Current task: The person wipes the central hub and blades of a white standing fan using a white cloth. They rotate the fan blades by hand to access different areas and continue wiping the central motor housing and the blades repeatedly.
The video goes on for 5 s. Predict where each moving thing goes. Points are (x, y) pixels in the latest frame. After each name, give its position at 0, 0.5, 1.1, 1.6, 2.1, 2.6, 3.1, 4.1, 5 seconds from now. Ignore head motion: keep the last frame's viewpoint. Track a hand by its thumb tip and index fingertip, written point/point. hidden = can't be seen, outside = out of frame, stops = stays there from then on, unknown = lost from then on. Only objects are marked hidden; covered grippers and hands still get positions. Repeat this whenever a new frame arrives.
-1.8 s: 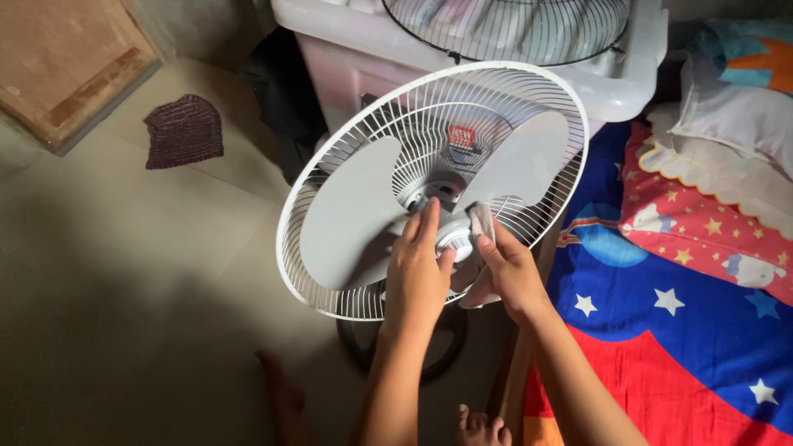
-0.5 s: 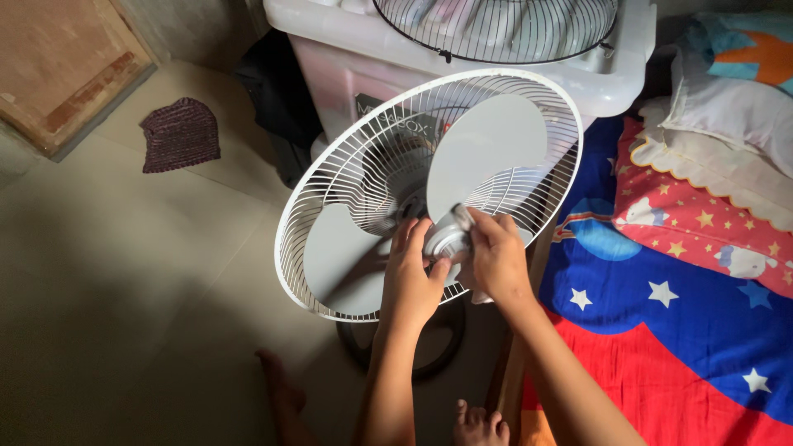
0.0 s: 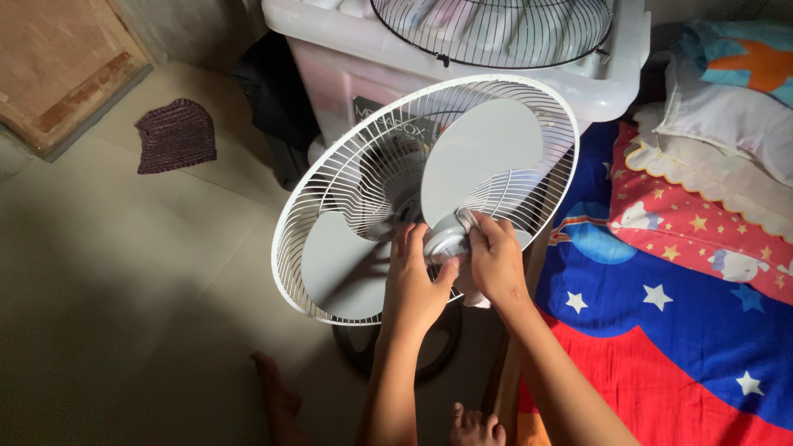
white cloth: (470, 242) (462, 222) (441, 228) (439, 232) (449, 234) (453, 244) (438, 272) (428, 245) (463, 237)
left hand: (454, 262)/(425, 226) (430, 257)/(411, 236) (415, 228)/(413, 234) (414, 232)/(411, 244) (411, 236)/(410, 240) (406, 243)/(409, 245) (409, 243)/(409, 246) (412, 237)/(411, 238) (437, 260)/(422, 220)
right hand: (475, 229)/(470, 210) (457, 231)/(460, 206) (441, 250)/(427, 231) (437, 254)/(428, 233) (443, 236)/(450, 214) (441, 212)/(449, 201) (422, 269)/(422, 249) (430, 263)/(419, 238) (436, 245)/(470, 207)

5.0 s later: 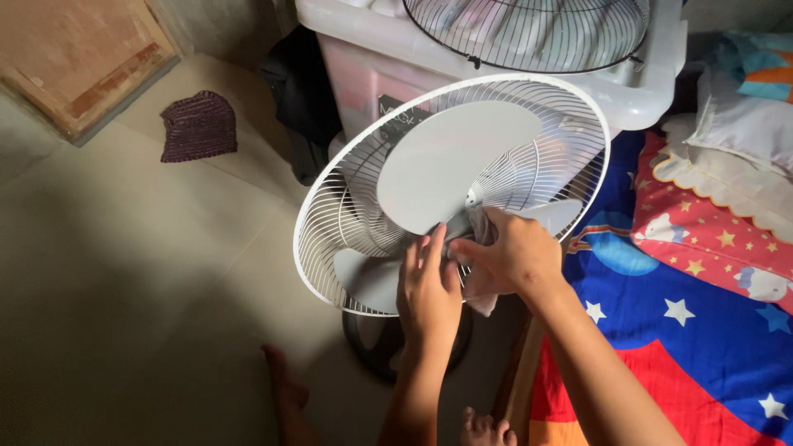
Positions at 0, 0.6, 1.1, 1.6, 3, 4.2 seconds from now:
white cloth: (480, 242) (462, 236) (442, 243) (475, 245) (481, 252) (470, 244)
left hand: (453, 263)/(441, 223) (470, 262)/(436, 227) (422, 244)/(444, 249) (456, 260)/(432, 239) (470, 262)/(440, 238) (467, 258)/(435, 241)
right hand: (453, 248)/(487, 212) (447, 248)/(461, 215) (445, 263)/(431, 244) (454, 253)/(477, 216) (475, 236)/(479, 221) (455, 237)/(468, 237)

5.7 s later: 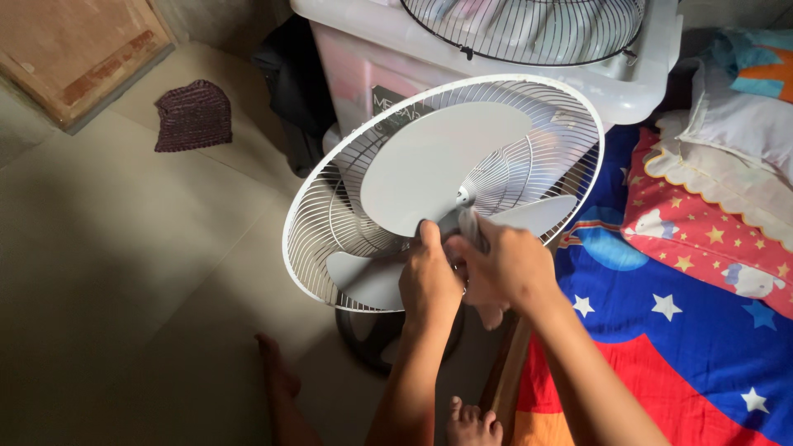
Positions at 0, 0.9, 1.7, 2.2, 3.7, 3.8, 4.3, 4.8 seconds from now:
white cloth: (472, 242) (468, 241) (489, 255) (489, 249) (461, 230) (465, 253) (472, 241) (452, 236)
left hand: (463, 264)/(432, 234) (459, 253)/(439, 242) (459, 258)/(438, 216) (463, 256)/(435, 214) (426, 236)/(427, 208) (428, 236)/(428, 205) (455, 242)/(454, 201) (461, 249)/(431, 222)
right hand: (450, 249)/(473, 220) (450, 233)/(468, 211) (480, 236)/(481, 231) (481, 238)/(485, 232) (452, 238)/(464, 220) (462, 231)/(478, 225) (464, 247)/(469, 223) (443, 247)/(446, 216)

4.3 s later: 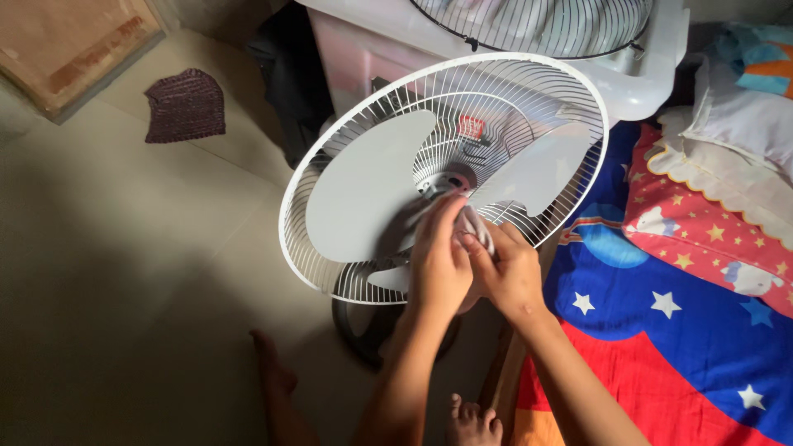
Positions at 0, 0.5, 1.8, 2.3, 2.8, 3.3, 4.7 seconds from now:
white cloth: (475, 235) (454, 229) (495, 199) (495, 210) (474, 206) (469, 212) (477, 200)
left hand: (457, 235)/(457, 194) (464, 243)/(434, 215) (462, 251)/(437, 214) (466, 246)/(439, 215) (459, 251)/(438, 213) (461, 247)/(441, 209) (475, 244)/(457, 208)
right hand: (466, 241)/(472, 217) (445, 241)/(448, 210) (451, 234)/(443, 214) (489, 212)/(491, 201) (457, 233)/(454, 198) (454, 239)/(455, 207) (466, 233)/(473, 191)

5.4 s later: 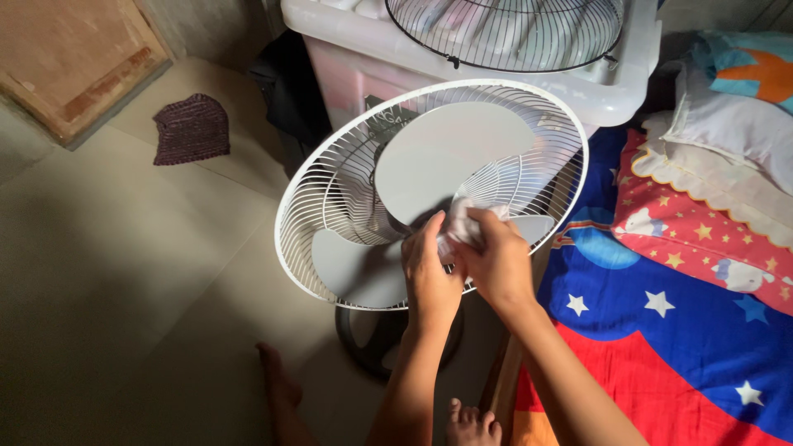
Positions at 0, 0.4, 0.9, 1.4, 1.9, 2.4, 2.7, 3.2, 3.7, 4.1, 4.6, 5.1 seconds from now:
white cloth: (465, 224) (498, 223) (463, 249) (479, 207) (454, 221) (461, 228) (468, 245) (471, 253) (473, 247) (474, 243) stops
left hand: (458, 249)/(438, 212) (459, 254)/(438, 216) (454, 257)/(434, 216) (468, 260)/(390, 221) (471, 255)/(418, 198) (463, 258)/(439, 192) (462, 251)/(451, 193) (466, 262)/(441, 196) (473, 263)/(436, 196) (475, 270)/(432, 197) (471, 270)/(450, 190) (463, 261)/(442, 204)
right hand: (456, 242)/(471, 213) (487, 228)/(505, 202) (456, 255)/(455, 237) (469, 227)/(493, 181) (445, 233)/(456, 210) (455, 245)/(453, 217) (453, 233)/(466, 249) (465, 234)/(455, 246) (473, 225)/(465, 242) (471, 229)/(472, 219) (474, 227)/(473, 215) (479, 230)/(477, 212)

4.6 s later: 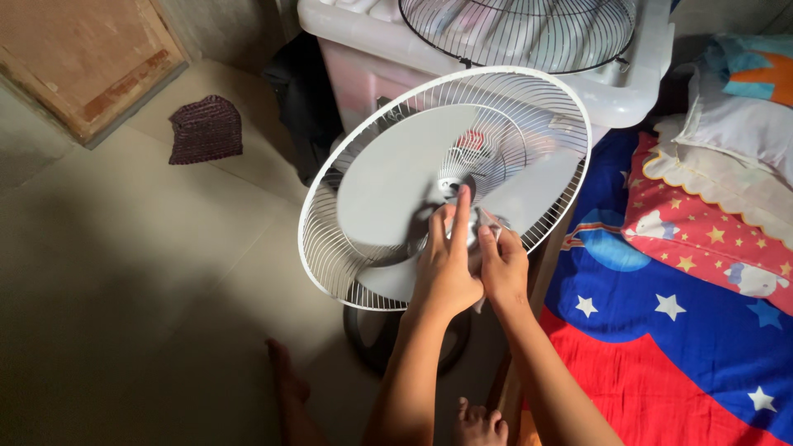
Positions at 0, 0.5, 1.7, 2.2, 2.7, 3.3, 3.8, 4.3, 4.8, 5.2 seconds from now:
white cloth: (484, 240) (489, 242) (464, 219) (480, 229) (479, 231) (470, 221) (481, 238) (473, 228) (492, 232) (496, 236)
left hand: (480, 270)/(461, 190) (472, 261)/(452, 204) (453, 278)/(425, 234) (424, 253)/(404, 219) (446, 261)/(443, 203) (460, 249)/(441, 205) (451, 270)/(442, 211) (465, 258)/(440, 210) (469, 282)/(432, 239) (469, 276)/(433, 231)
right hand: (483, 228)/(483, 217) (489, 231)/(487, 213) (447, 243)/(446, 214) (475, 231)/(481, 209) (473, 234)/(474, 212) (453, 239)/(454, 211) (484, 216)/(483, 218) (468, 245)/(463, 213) (494, 231)/(507, 211) (498, 232)/(512, 213)

